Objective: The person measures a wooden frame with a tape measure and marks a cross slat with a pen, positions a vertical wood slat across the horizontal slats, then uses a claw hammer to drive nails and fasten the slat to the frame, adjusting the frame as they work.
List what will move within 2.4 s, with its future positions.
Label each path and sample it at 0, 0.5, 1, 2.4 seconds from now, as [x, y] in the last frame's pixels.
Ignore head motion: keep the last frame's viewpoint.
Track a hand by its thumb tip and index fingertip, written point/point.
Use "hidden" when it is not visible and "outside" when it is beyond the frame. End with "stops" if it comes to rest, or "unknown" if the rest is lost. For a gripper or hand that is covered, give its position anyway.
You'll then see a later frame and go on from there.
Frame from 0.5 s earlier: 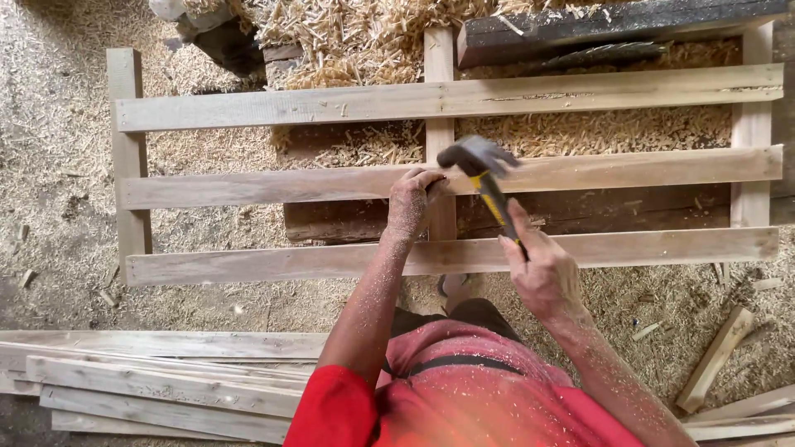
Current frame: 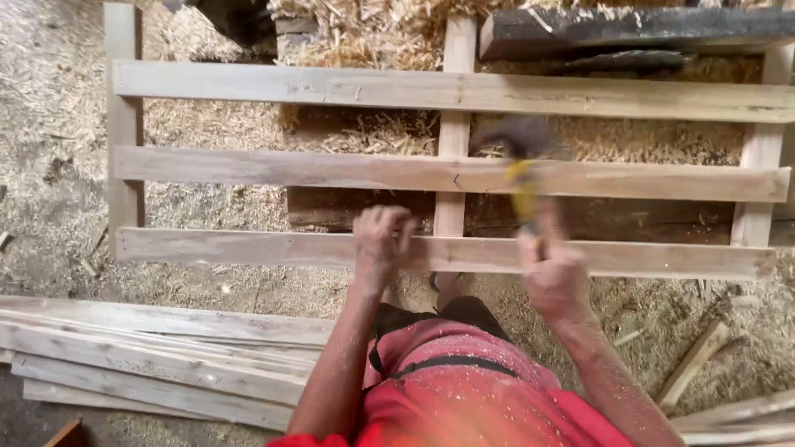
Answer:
claw hammer with yellow and black handle: [522, 181] [499, 211] [510, 219] outside
slatted wooden frame: [452, 174] [452, 174] [452, 174] [447, 157]
left hand: [414, 224]/[406, 215] [428, 283]/[420, 242] [424, 275]/[423, 241] [413, 209]/[396, 224]
right hand: [528, 238]/[550, 195] [518, 265]/[532, 226] [514, 267]/[521, 231] [785, 211]/outside

